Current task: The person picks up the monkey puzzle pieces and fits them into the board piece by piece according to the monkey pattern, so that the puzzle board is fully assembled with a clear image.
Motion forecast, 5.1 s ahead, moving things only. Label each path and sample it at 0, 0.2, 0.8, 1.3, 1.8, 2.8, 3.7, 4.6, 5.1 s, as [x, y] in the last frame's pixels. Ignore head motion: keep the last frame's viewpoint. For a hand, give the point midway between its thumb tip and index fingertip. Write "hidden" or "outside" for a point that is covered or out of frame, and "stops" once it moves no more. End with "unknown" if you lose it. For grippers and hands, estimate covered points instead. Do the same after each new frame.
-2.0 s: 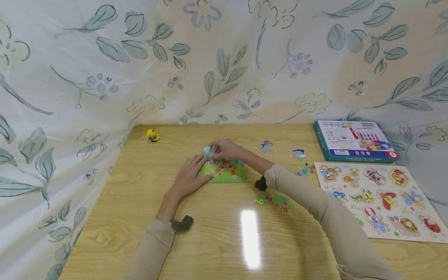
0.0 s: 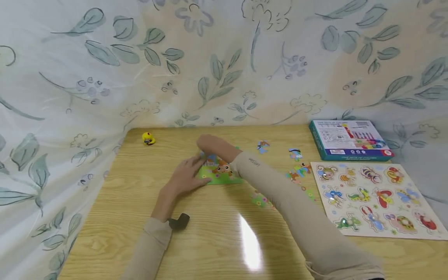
right hand: [205, 153] [206, 154] [210, 155] [207, 149] [257, 151] [264, 150] [260, 149] [264, 150] [265, 148]

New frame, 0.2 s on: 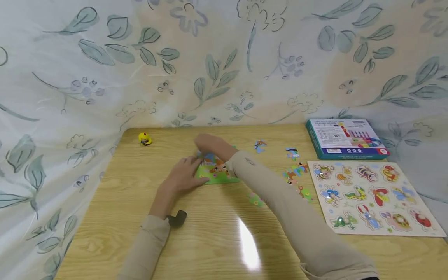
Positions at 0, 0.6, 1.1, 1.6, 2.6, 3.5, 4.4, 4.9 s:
right hand: [203, 154] [207, 155] [204, 150] [254, 151] [261, 149] [257, 149] [261, 149] [262, 148]

